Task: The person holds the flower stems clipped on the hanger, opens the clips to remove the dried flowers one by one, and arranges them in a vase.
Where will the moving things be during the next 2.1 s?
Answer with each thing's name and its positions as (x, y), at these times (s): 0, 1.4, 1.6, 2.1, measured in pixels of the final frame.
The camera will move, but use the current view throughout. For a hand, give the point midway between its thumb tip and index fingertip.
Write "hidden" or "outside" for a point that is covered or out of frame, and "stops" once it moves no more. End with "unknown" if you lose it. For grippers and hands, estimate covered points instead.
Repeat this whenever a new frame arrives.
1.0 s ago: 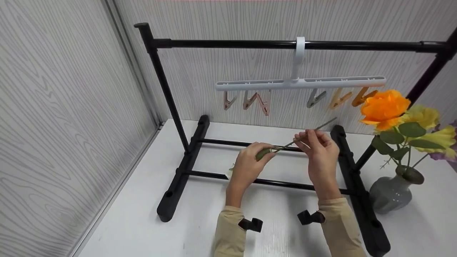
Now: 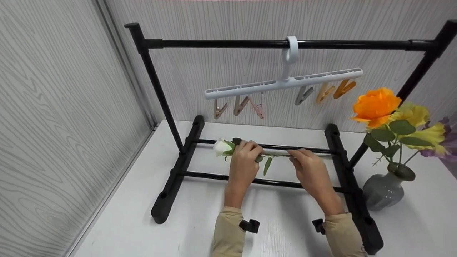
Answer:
white rose with leafy stem: (266, 154) (280, 158) (284, 157) (291, 157)
left hand: (256, 150) (266, 148) (264, 147) (265, 152)
right hand: (288, 151) (298, 160) (302, 158) (311, 158)

